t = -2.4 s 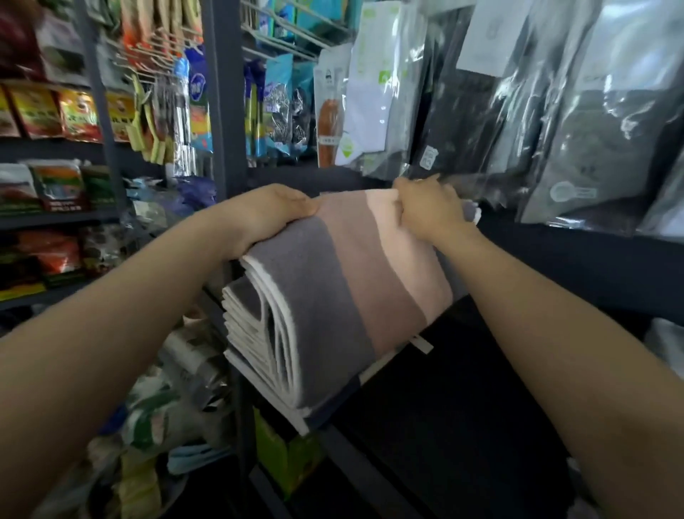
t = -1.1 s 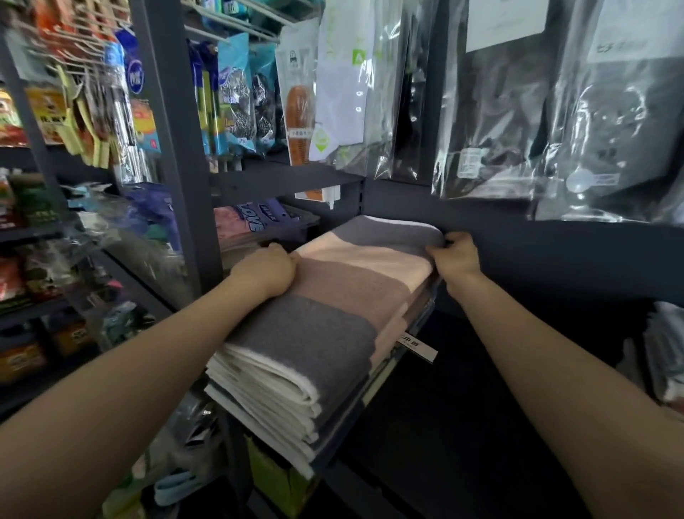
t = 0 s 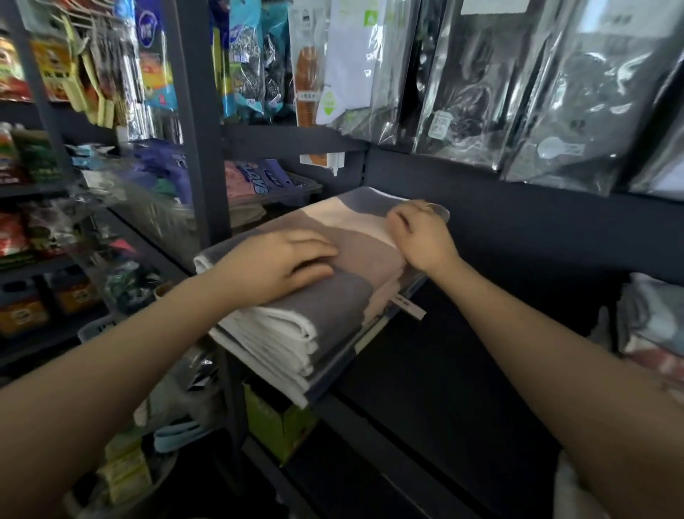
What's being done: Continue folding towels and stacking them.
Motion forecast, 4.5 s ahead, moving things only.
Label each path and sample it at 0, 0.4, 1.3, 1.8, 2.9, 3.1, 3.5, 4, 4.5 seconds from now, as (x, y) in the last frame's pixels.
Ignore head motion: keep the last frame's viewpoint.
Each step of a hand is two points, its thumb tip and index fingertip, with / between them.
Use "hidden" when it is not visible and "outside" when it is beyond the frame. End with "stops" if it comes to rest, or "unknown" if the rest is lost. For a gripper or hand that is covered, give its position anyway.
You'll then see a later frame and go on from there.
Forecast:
grey, brown and peach striped towel: (340, 255) (327, 240) stops
left hand: (344, 272)/(342, 249) (248, 284)/(261, 267) outside outside unknown
right hand: (392, 214)/(390, 218) (301, 321)/(299, 288) outside (674, 478)/(640, 445) outside unknown

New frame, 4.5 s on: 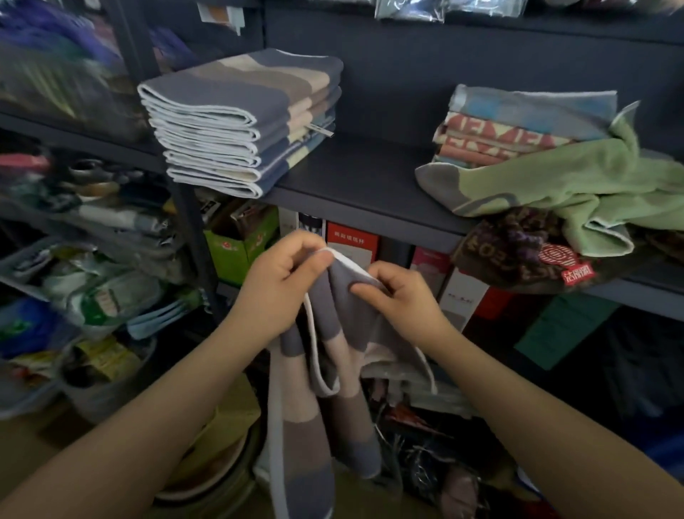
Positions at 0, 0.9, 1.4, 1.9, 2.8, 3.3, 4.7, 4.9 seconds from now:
grey, brown and peach striped towel: (326, 380) (383, 393) (407, 402) (448, 416) (486, 415) (501, 416) (481, 422) (447, 409)
left hand: (329, 250)/(330, 257) (389, 316)/(373, 310) (375, 315)/(359, 297) (463, 324)/(467, 319) (485, 318)/(498, 320) (484, 313)/(507, 321) (502, 359)/(473, 346) (470, 324)/(458, 334)
right hand: (351, 285)/(360, 293) (374, 309)/(391, 323) (447, 316)/(442, 292) (441, 339)/(427, 333) (495, 352)/(482, 339) (488, 333)/(489, 338) (479, 360)/(476, 354) (478, 376)/(489, 381)

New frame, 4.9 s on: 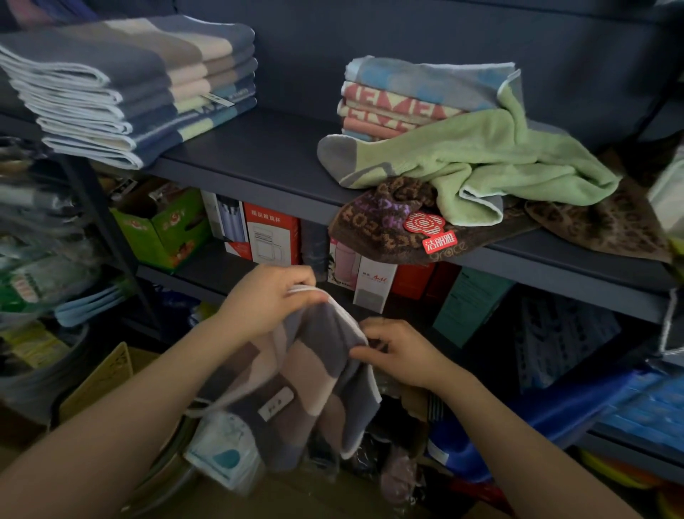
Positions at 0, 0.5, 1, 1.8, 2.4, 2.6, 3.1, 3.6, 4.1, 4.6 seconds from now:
grey, brown and peach striped towel: (305, 380) (308, 339) (334, 390) (351, 360) (336, 381) (340, 380) (340, 394) (337, 365) (319, 368) (330, 346)
left hand: (331, 294)/(313, 303) (241, 247)/(232, 260) (296, 291)/(290, 306) (348, 293)/(362, 284) (322, 275)/(325, 262) (318, 294)/(319, 285) (334, 294)/(341, 287) (337, 285)/(348, 280) (322, 277)/(336, 268) (256, 273)/(266, 276)
right hand: (348, 348)/(366, 354) (393, 335)/(407, 342) (405, 312)/(404, 309) (372, 295)/(368, 282) (363, 291)/(356, 285) (348, 317)/(348, 314) (335, 304)/(327, 302) (344, 297)/(344, 291) (351, 319)/(359, 308) (349, 315)/(378, 310)

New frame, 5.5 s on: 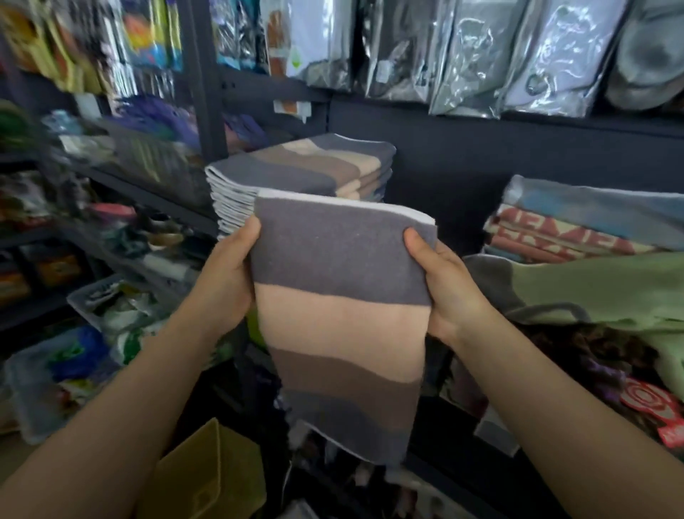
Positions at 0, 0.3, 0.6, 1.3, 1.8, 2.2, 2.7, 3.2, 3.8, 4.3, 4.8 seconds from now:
grey, brown and peach striped towel: (342, 326) (300, 254) (280, 166) (301, 184) (303, 171) (261, 146) (266, 146) (258, 145) (267, 150) (263, 135) (267, 130)
left hand: (268, 212)/(289, 212) (252, 230)/(265, 207) (249, 90)/(240, 73) (291, 123)/(308, 110) (303, 129)/(309, 117) (208, 157)/(202, 163) (232, 182)/(230, 172) (217, 162)/(218, 151) (215, 130)/(231, 154) (226, 128)/(235, 135) (252, 146)/(265, 130)
right hand: (403, 230)/(386, 226) (355, 136)/(332, 145) (367, 61)/(344, 58) (367, 148)/(371, 156) (354, 129)/(372, 131) (241, 178)/(241, 153) (288, 210)/(274, 193) (280, 177)/(279, 163) (294, 197)/(296, 181) (296, 108)/(293, 97) (291, 169)/(295, 160)

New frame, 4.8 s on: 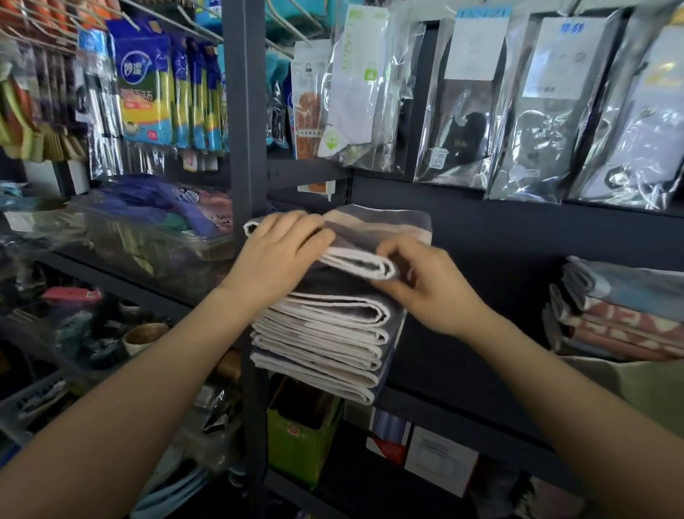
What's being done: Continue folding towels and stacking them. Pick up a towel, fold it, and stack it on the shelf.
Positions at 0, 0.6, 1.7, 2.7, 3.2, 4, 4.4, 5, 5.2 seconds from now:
grey, brown and peach striped towel: (347, 238) (347, 256) (355, 237) (348, 276) (354, 266) (336, 230) stops
green towel with grey end: (636, 383) (636, 383) (636, 383) hidden hidden outside outside outside outside
left hand: (309, 247)/(327, 229) (265, 276)/(280, 234) (345, 240)/(349, 245) (354, 210)/(346, 185) (395, 263)/(371, 231) outside/(679, 385) outside outside outside
right hand: (370, 279)/(376, 268) (396, 223)/(409, 227) (384, 260)/(376, 260) (407, 227)/(429, 227) (417, 237)/(429, 241) outside outside outside outside

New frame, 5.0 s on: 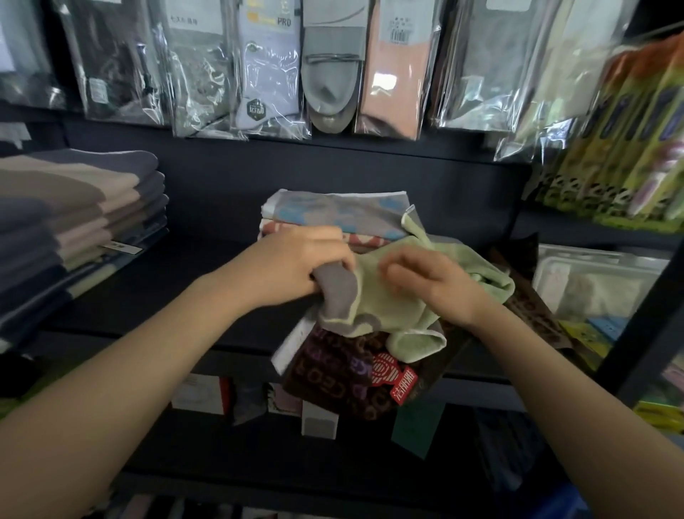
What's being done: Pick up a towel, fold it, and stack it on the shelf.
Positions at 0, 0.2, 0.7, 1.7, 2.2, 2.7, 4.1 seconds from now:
green towel with grey end: (411, 294) (419, 300) (414, 285) (412, 308) (430, 158) hidden outside
left hand: (322, 274)/(352, 268) (320, 311)/(357, 306) (329, 281)/(322, 280) (348, 329)/(325, 330) (304, 81)/(318, 84) outside (29, 509)/outside
right hand: (384, 269)/(377, 274) (347, 293)/(315, 258) (370, 279)/(364, 271) (467, 256)/(455, 247) (494, 17)/(480, 12) outside (9, 495)/(7, 483)

